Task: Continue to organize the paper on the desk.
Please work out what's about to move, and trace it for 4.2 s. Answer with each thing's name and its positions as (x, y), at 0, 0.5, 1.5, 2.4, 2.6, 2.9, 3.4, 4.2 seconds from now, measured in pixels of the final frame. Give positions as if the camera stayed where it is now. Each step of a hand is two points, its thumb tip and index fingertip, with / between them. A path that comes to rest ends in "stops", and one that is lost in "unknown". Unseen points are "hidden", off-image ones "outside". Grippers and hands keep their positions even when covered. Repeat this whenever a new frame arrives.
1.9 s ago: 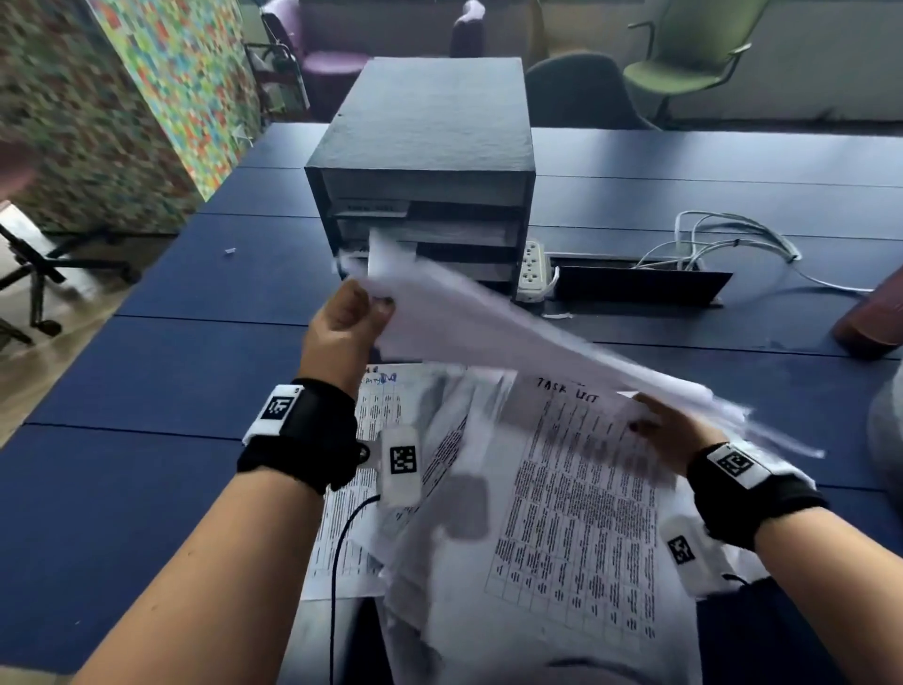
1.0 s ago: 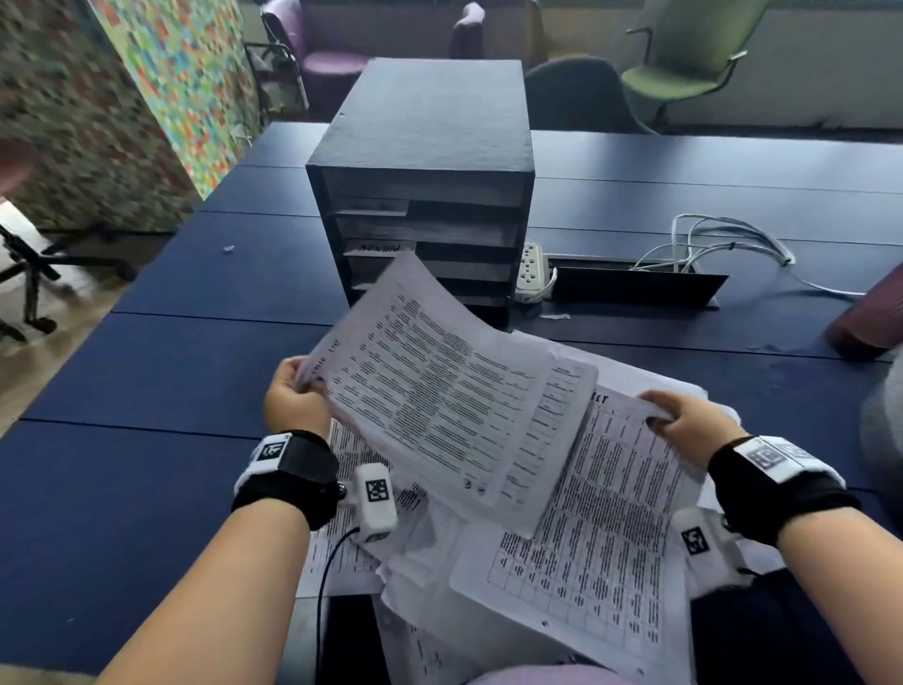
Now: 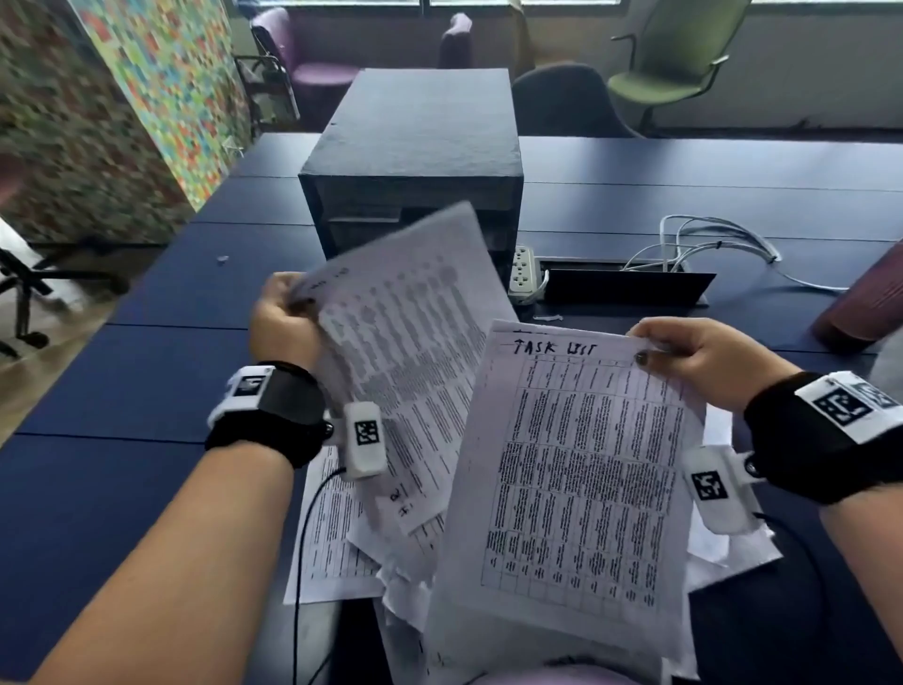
stack of printed Task List sheets: (576, 480) (551, 492) (547, 516) (564, 519) (557, 524) (552, 518) (557, 519) (550, 532)
bunch of printed sheets marked H.R.: (406, 360) (477, 355) (500, 381) hidden hidden hidden hidden hidden
printed sheet with red IT mark: hidden (588, 362) (588, 362) (588, 362) (588, 362) (588, 362) (570, 368) (544, 376)
left hand: (317, 299)/(319, 291) (460, 361)/(474, 371) (441, 377)/(458, 376) (437, 416)/(440, 409) (447, 411)/(433, 406) (452, 408)/(437, 400) (482, 399)/(477, 430) (481, 431)/(477, 424)
right hand: (631, 362)/(625, 362) (590, 370)/(570, 357) (548, 406)/(541, 381) (587, 404)/(579, 390) (574, 417)/(573, 407) (576, 409)/(575, 399) (571, 418)/(574, 411) (561, 425)/(559, 422)

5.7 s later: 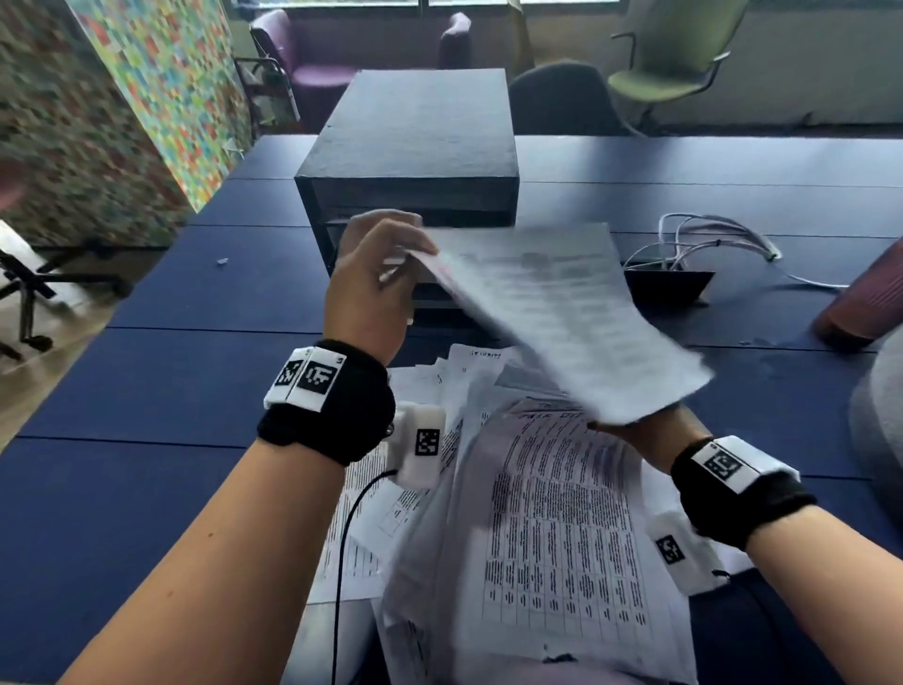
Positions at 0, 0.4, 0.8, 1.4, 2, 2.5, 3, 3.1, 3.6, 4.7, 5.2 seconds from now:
stack of printed Task List sheets: (557, 530) (564, 536) (564, 531) (550, 502) (555, 492) (549, 471) (551, 493) (551, 493) (550, 507) (542, 524) (545, 522)
printed sheet with red IT mark: (564, 311) (496, 374) (482, 355) (475, 331) (464, 358) (455, 379) hidden hidden hidden hidden hidden
left hand: (411, 272)/(433, 253) (382, 356)/(389, 379) (407, 391)/(397, 380) (389, 341)/(398, 318) (460, 394)/(464, 373) (431, 378)/(446, 360) (471, 414)/(510, 392) (476, 417)/(510, 398) (440, 415)/(436, 400) (431, 418)/(383, 403) (436, 406)/(427, 404)
right hand: (578, 423)/(593, 388) (593, 432)/(597, 424) (613, 430)/(607, 426) (594, 386)/(584, 373) (594, 377)/(587, 372) (596, 349)/(585, 350) (588, 373)/(571, 355) (586, 371)/(576, 362) (565, 411)/(560, 384) (562, 432)/(563, 419) (567, 430)/(567, 415)

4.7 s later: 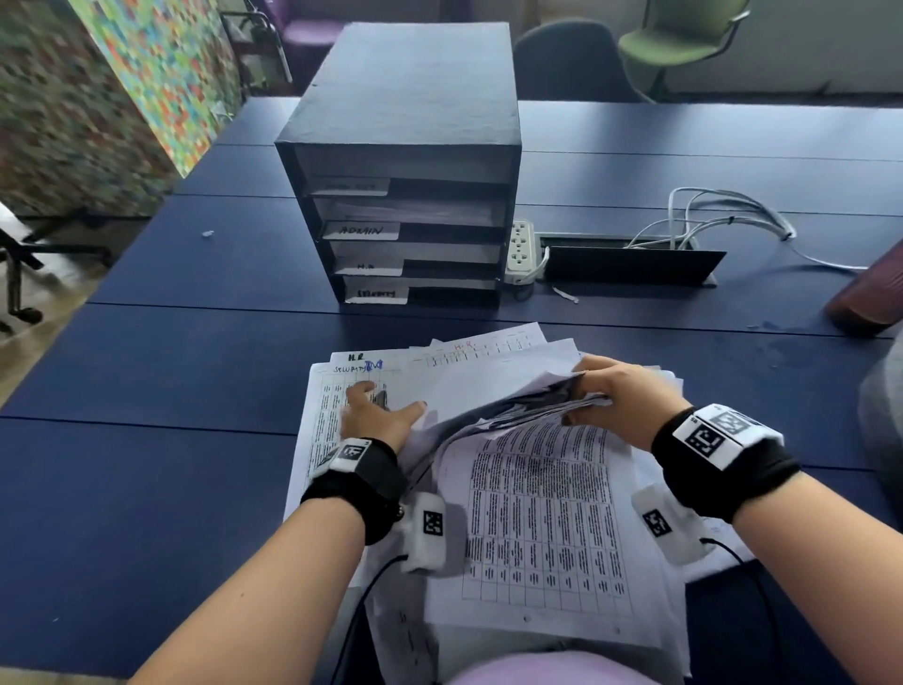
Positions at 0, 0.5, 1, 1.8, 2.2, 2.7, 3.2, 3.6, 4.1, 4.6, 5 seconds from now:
stack of printed Task List sheets: (536, 516) (540, 513) (540, 512) (546, 516) (551, 505) (545, 494) (542, 588) (540, 620) (536, 519) stops
Task List sheet with large heading: (480, 381) (487, 367) (512, 266) (480, 359) (468, 347) (514, 242) (544, 397) (531, 469) (534, 491) (535, 509) (537, 518)
left hand: (424, 403)/(374, 386) (429, 391)/(420, 389) (413, 268)/(410, 257) (409, 384)/(423, 365) (375, 367)/(380, 334) (383, 189)/(429, 154) (422, 236)/(467, 201) (454, 334)/(453, 338) (464, 381)/(446, 339) (458, 409)/(486, 383) (447, 392)/(444, 389)
right hand: (560, 422)/(561, 407) (565, 419)/(565, 404) (565, 408)/(566, 390) (589, 412)/(583, 403) (591, 395)/(591, 374) (607, 406)/(606, 375) (644, 389)/(630, 378) (617, 385)/(604, 373) (616, 341)/(600, 359) (564, 395)/(566, 387) (561, 421)/(560, 402)

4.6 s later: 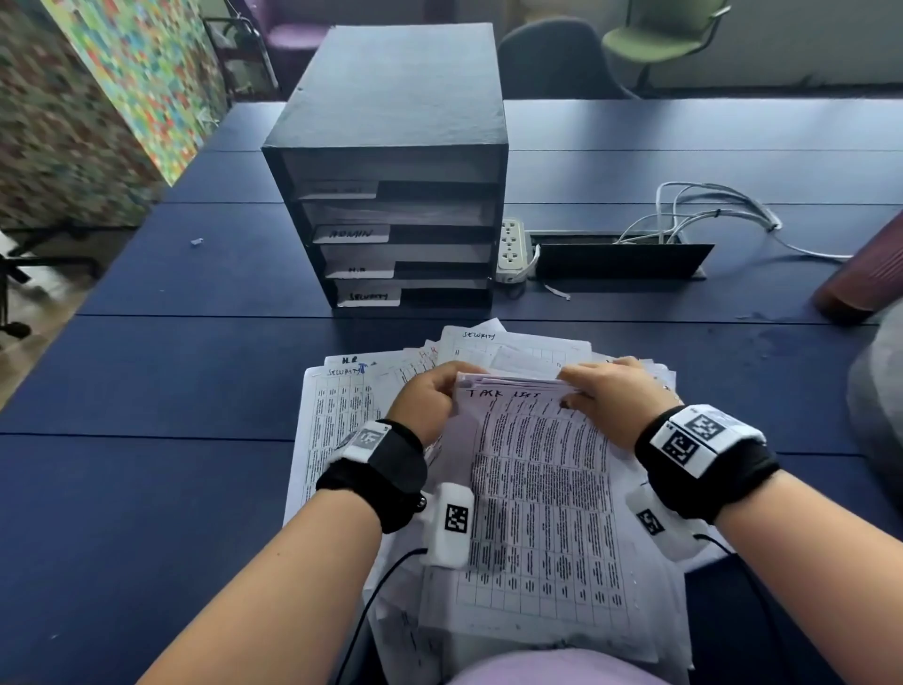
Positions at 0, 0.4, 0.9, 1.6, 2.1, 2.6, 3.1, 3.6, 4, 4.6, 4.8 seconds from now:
stack of printed Task List sheets: (533, 516) (536, 520) (538, 521) (536, 522) (538, 520) (542, 505) (511, 498) (489, 496) (486, 489) stops
Task List sheet with large heading: (533, 506) (536, 514) (538, 515) (536, 518) (538, 517) (542, 498) (511, 486) (476, 472) stops
Task List sheet with bold heading: hidden (674, 407) (674, 407) (674, 407) (674, 407) (674, 407) (674, 407) (674, 480) (675, 478) (665, 447) (669, 449)
left hand: (454, 409)/(481, 382) (442, 393)/(440, 389) (440, 379)/(442, 408) (473, 405)/(480, 401) (478, 417)/(469, 403) (411, 425)/(411, 402) (443, 427)/(432, 418) (414, 420)/(405, 417) (413, 428)/(401, 416) (406, 428)/(389, 421) (407, 427)/(394, 421)
right hand: (558, 391)/(560, 383) (556, 417)/(555, 398) (561, 415)/(559, 416) (560, 408)/(555, 401) (578, 410)/(567, 400) (581, 395)/(579, 373) (576, 373)/(564, 344) (675, 455)/(719, 471) (696, 441)/(700, 437) (677, 420)/(677, 395) (693, 443)/(699, 435)

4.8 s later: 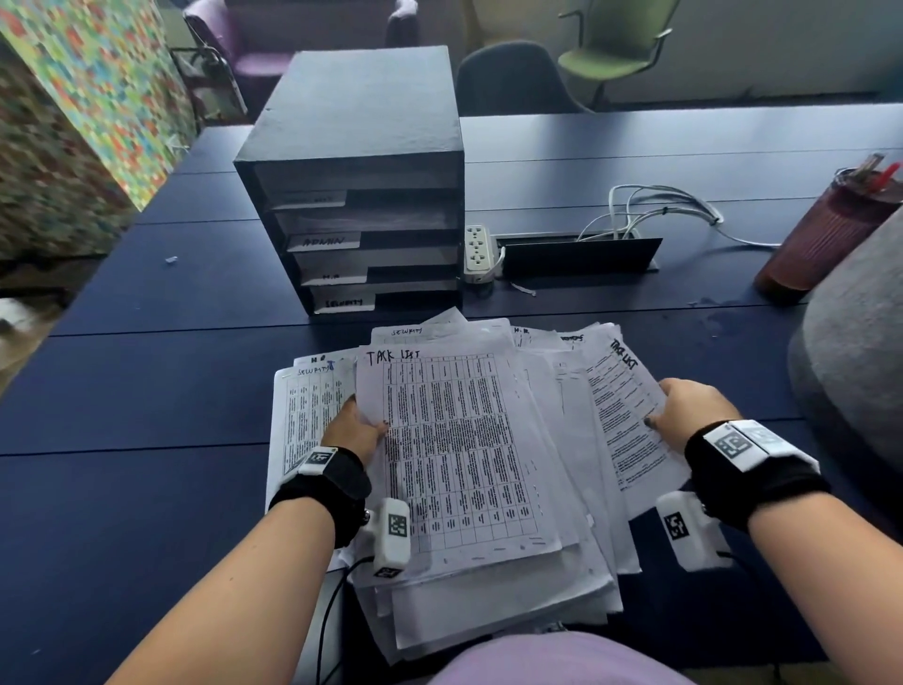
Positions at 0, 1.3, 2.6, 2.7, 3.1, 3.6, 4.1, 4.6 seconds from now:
Task List sheet with large heading: (451, 455) (452, 453) (378, 373) (391, 358) stops
Task List sheet with bold heading: (628, 421) (650, 397) (483, 450) (475, 460) (468, 461) (454, 467) (448, 467) (440, 473)
left hand: (385, 422)/(373, 417) (387, 420)/(373, 411) (375, 411)/(364, 397) (377, 402)/(364, 396) (396, 429)/(383, 417) (378, 441)/(384, 402) (375, 429)/(374, 405) (368, 432)/(364, 409)
right hand: (650, 416)/(656, 408) (672, 417)/(679, 405) (552, 413)/(547, 397) (548, 422)/(542, 409) (578, 396)/(585, 388) (596, 395)/(616, 410) (581, 408)/(590, 408) (598, 416)/(622, 404)

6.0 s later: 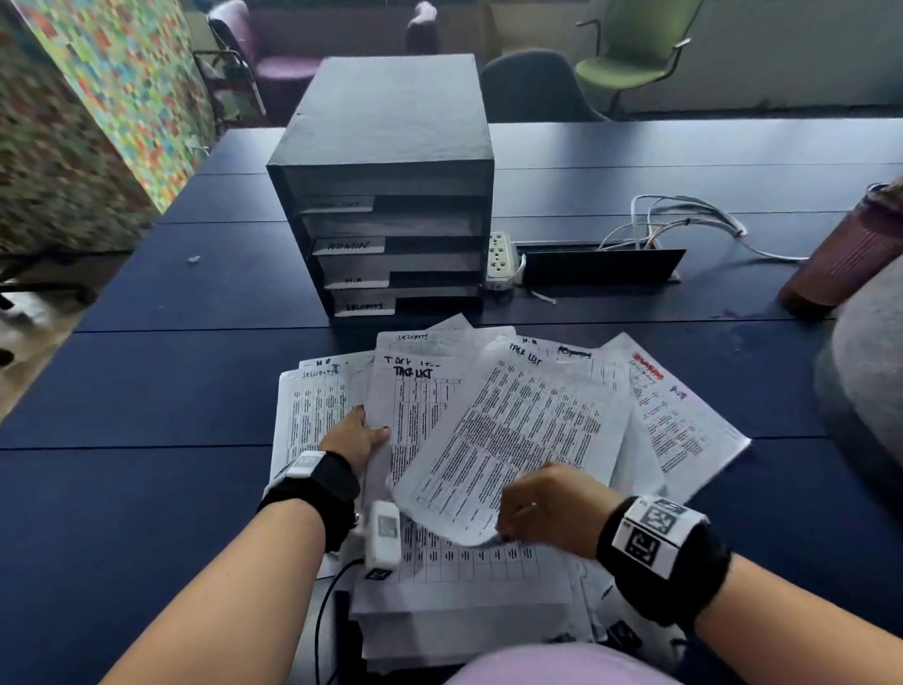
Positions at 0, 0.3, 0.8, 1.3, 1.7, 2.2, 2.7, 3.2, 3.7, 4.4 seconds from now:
stack of printed Task List sheets: (466, 565) (445, 565) (447, 573) (476, 500) (475, 494) (472, 490) (471, 488) (472, 489) (473, 573) (478, 586)
Task List sheet with large heading: (409, 360) (409, 357) (413, 353) (433, 356) (430, 355) hidden hidden hidden hidden hidden
Task List sheet with small heading: (519, 441) (516, 459) (521, 464) (471, 493) (465, 494) (462, 488) (461, 488) (462, 486) (473, 573) hidden
pair of Task List sheets, black and red headings: hidden hidden hidden hidden hidden (642, 447) (641, 359) (574, 275) (503, 431) (528, 446)
left hand: (389, 423)/(383, 423) (387, 433)/(385, 412) (394, 431)/(394, 406) (420, 415)/(408, 413) (410, 427)/(399, 431) (407, 420)/(387, 436) (400, 423)/(387, 435) (400, 423)/(388, 431) (390, 432)/(389, 424) (413, 426)/(414, 389)
right hand: (498, 526)/(495, 523) (547, 445)/(556, 449) (620, 410)/(624, 409) (559, 408)/(553, 414) (640, 429)/(648, 423) (640, 419)/(642, 423) (667, 376)/(653, 368) (628, 269)/(609, 259) (511, 497)/(523, 487) (576, 408)/(600, 405)

